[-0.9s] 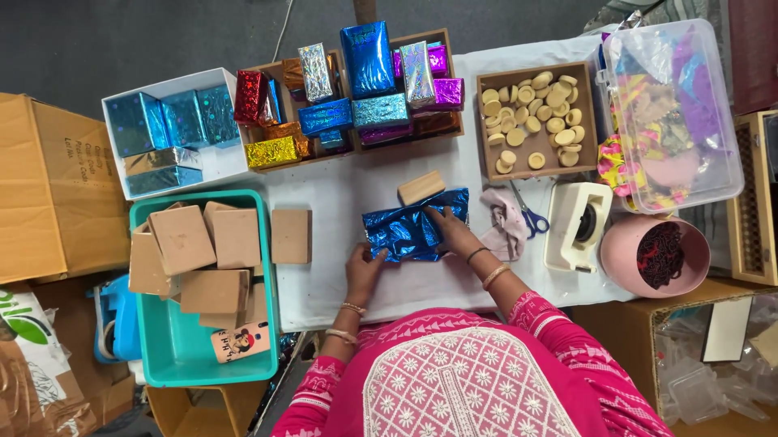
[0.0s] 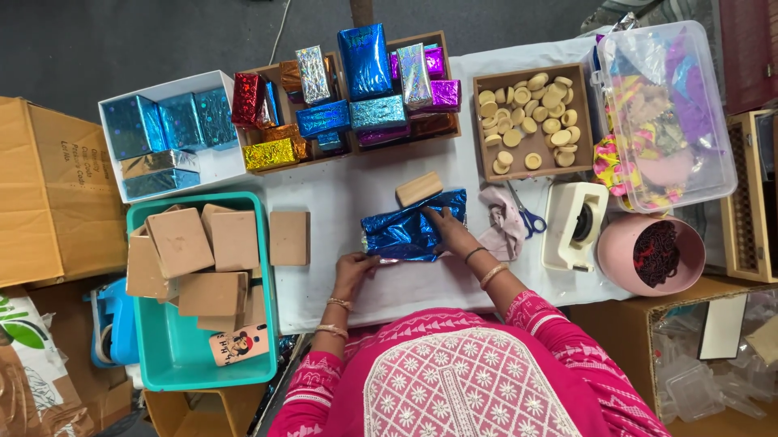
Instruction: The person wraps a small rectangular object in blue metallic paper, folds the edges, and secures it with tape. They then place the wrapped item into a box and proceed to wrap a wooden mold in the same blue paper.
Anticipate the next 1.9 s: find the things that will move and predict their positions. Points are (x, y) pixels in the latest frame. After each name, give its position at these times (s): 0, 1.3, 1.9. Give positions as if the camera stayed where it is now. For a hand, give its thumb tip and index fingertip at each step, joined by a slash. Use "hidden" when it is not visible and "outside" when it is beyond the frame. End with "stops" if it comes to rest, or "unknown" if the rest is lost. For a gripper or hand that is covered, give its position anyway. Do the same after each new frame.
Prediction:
left hand: (377, 257)/(375, 263) (377, 253)/(375, 250) (410, 253)/(413, 211)

